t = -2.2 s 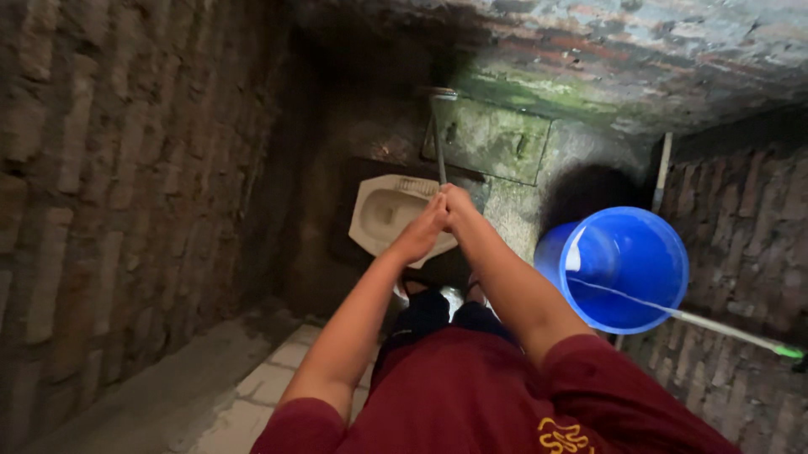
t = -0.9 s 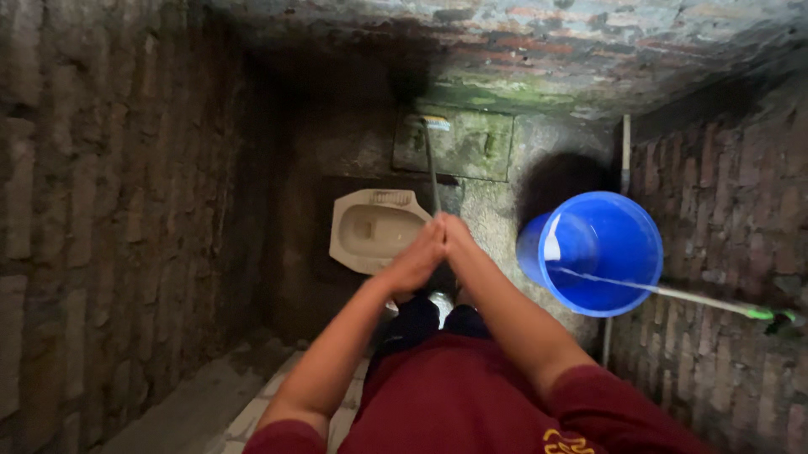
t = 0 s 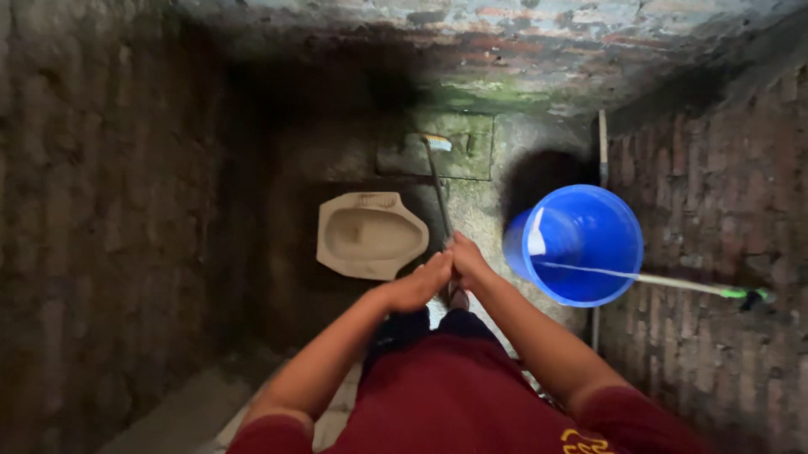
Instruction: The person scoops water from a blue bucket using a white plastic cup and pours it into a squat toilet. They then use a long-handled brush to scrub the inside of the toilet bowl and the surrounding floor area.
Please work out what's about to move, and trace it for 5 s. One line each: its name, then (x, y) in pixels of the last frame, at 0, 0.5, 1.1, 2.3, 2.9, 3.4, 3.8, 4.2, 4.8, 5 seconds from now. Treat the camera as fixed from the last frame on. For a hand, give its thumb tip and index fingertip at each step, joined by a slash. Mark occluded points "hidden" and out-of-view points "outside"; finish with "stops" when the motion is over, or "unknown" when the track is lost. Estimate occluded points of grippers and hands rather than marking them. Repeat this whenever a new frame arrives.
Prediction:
long-handled scrub brush: (437, 189) (457, 177) (462, 230) (314, 171) (404, 203) (355, 167) (320, 156) (340, 164) (422, 201) (408, 194)
left hand: (446, 272)/(447, 253) (466, 246)/(460, 236) (492, 296)/(490, 279) (349, 237)/(359, 228) (430, 268)/(437, 254) (406, 235)/(406, 229) (361, 233)/(366, 223) (356, 233)/(364, 225) (472, 256)/(469, 240) (477, 241)/(473, 220)
right hand: (447, 240)/(442, 234) (474, 222)/(470, 219) (513, 275)/(506, 275) (373, 214)/(362, 202) (470, 244)/(459, 232) (412, 216)/(407, 203) (359, 202)/(358, 192) (389, 211)/(384, 198) (487, 237)/(480, 227) (471, 242)/(475, 237)

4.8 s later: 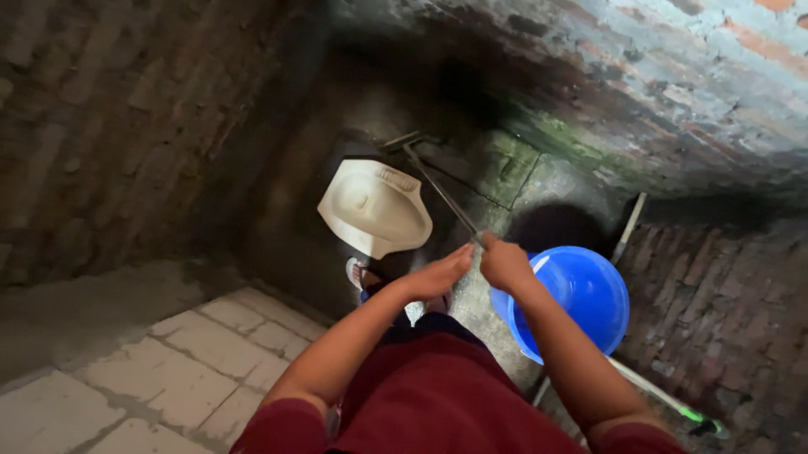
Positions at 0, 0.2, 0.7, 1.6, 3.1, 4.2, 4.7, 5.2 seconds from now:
long-handled scrub brush: (442, 192) (432, 178) (365, 119) (458, 201) (387, 153) (449, 171) (458, 173) (469, 180)
left hand: (466, 262)/(469, 247) (477, 251)/(481, 231) (401, 194)/(406, 181) (484, 262)/(490, 252) (402, 212)/(423, 215) (467, 218)/(474, 233) (470, 228)/(479, 232) (467, 240)/(481, 246)
right hand: (487, 252)/(484, 240) (470, 251)/(475, 248) (406, 184)/(410, 175) (502, 269)/(502, 255) (436, 229)/(435, 209) (470, 228)/(475, 223) (472, 238)/(479, 231) (477, 254)/(486, 234)

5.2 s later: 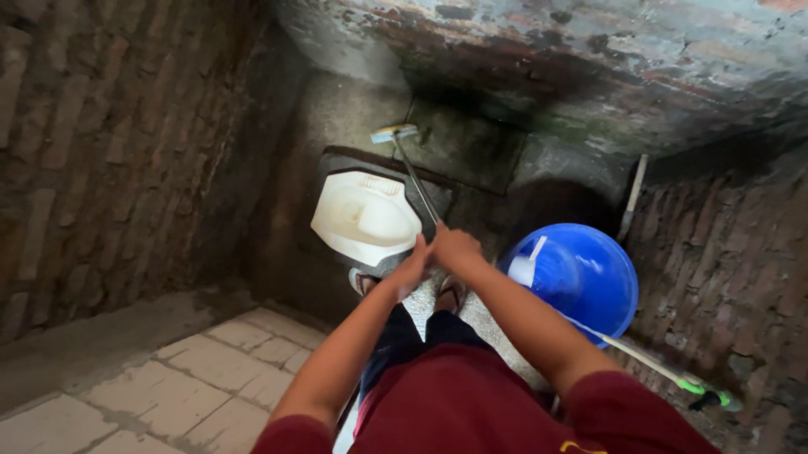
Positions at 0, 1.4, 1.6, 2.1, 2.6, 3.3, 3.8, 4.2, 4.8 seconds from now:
long-handled scrub brush: (413, 177) (474, 180) (465, 183) (430, 191) (405, 206) (463, 170) (542, 226) (569, 241) (569, 222)
left hand: (418, 236)/(443, 240) (463, 233)/(477, 238) (444, 235)/(459, 242) (383, 249)/(385, 256) (348, 256)/(372, 257) (461, 220)/(479, 227) (566, 296)/(577, 276) (602, 325)/(613, 309) (603, 292)/(616, 276)
right hand: (431, 248)/(441, 227) (466, 236)/(469, 230) (450, 243)/(450, 233) (404, 246)/(424, 234) (387, 248)/(384, 246) (470, 227)/(466, 224) (604, 306)/(593, 300) (660, 389)/(662, 384) (612, 318)/(609, 307)

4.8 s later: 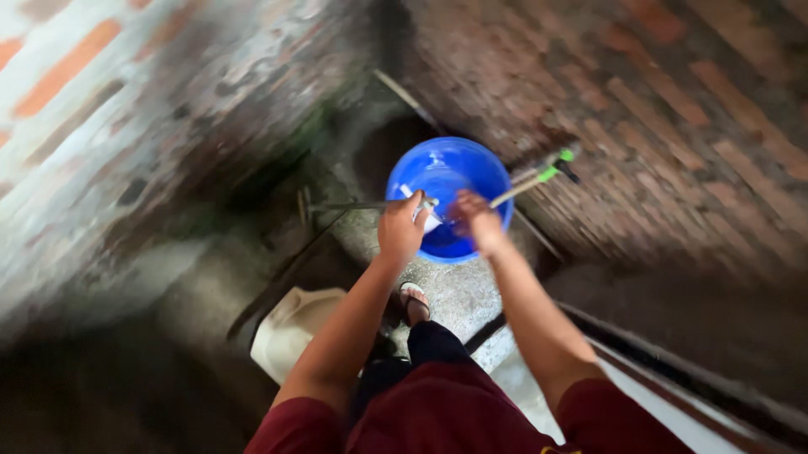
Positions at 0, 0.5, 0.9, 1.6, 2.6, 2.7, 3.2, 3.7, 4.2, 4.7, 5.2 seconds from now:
long-handled scrub brush: (353, 206) (316, 256) (279, 264) (264, 359) (270, 333) (260, 322) (249, 308) (238, 406) (245, 338) (258, 289) (272, 339)
left hand: (429, 207)/(421, 190) (352, 306)/(344, 285) (327, 362)/(299, 331) outside/(289, 429) (285, 436)/(301, 395) (280, 418)/(296, 377) (243, 411)/(267, 375) outside (235, 431)/(249, 393) (262, 417)/(262, 380) outside/(230, 441)
right hand: (467, 200)/(460, 194) (348, 261)/(347, 272) (306, 281)/(302, 292) (318, 364)/(316, 373) (324, 350)/(322, 341) (313, 337)/(310, 341) (287, 339)/(281, 340) (275, 432)/(276, 418) (266, 375)/(268, 347) (284, 346)/(286, 319) (278, 387)/(286, 362)

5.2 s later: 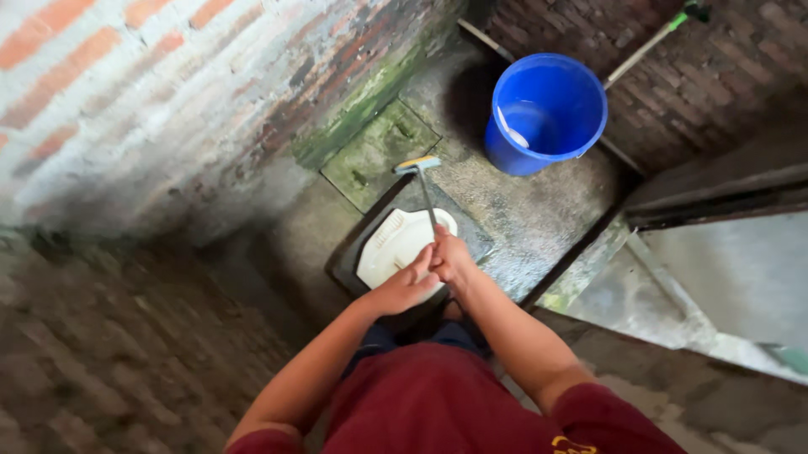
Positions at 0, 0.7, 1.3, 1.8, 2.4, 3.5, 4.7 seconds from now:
long-handled scrub brush: (425, 197) (454, 152) (452, 150) (438, 198) (449, 121) (459, 173) (484, 88)
left hand: (435, 279)/(428, 247) (470, 220)/(458, 200) (471, 217)/(463, 203) (438, 274)/(440, 255) (456, 177)/(463, 186) (457, 239)/(452, 226) (477, 160)/(479, 169)
right hand: (435, 239)/(434, 224) (452, 199)/(452, 197) (465, 201)/(460, 193) (438, 255)/(446, 241) (455, 175)/(459, 164) (440, 237)/(452, 228) (483, 144)/(488, 135)

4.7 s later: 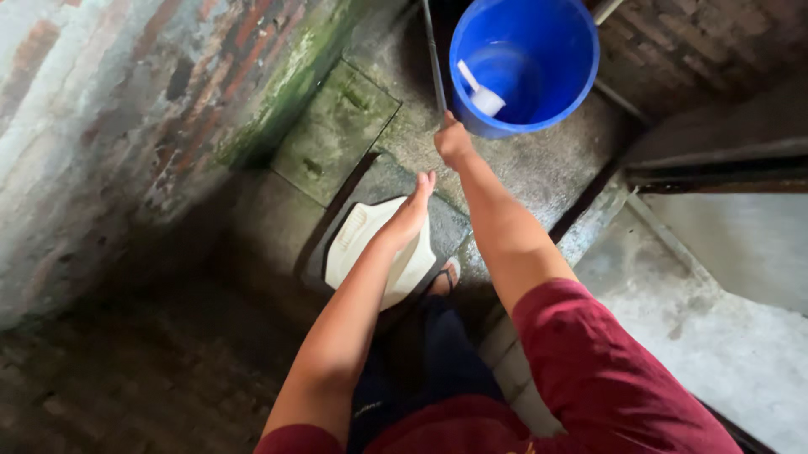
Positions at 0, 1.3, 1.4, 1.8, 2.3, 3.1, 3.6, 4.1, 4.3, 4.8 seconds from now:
long-handled scrub brush: (433, 57) (390, 219) (393, 241) (391, 227) (394, 224) (403, 221) (396, 205) (386, 195) (373, 219) (331, 175)
left hand: (422, 178)/(432, 175) (379, 313)/(396, 303) (371, 329)/(389, 309) (376, 287)/(408, 278) (368, 292)/(394, 291) (367, 318)/(374, 278) (375, 307)/(371, 268) (358, 296)/(366, 258) (335, 314)/(357, 274) (288, 257)/(322, 238)
right hand: (440, 132)/(446, 117) (389, 290)/(394, 264) (391, 302)/(391, 286) (390, 276)/(384, 275) (378, 281)/(374, 277) (378, 268)/(374, 263) (374, 260)/(375, 270) (380, 239)/(373, 233) (365, 256)/(357, 258) (320, 226)/(318, 232)

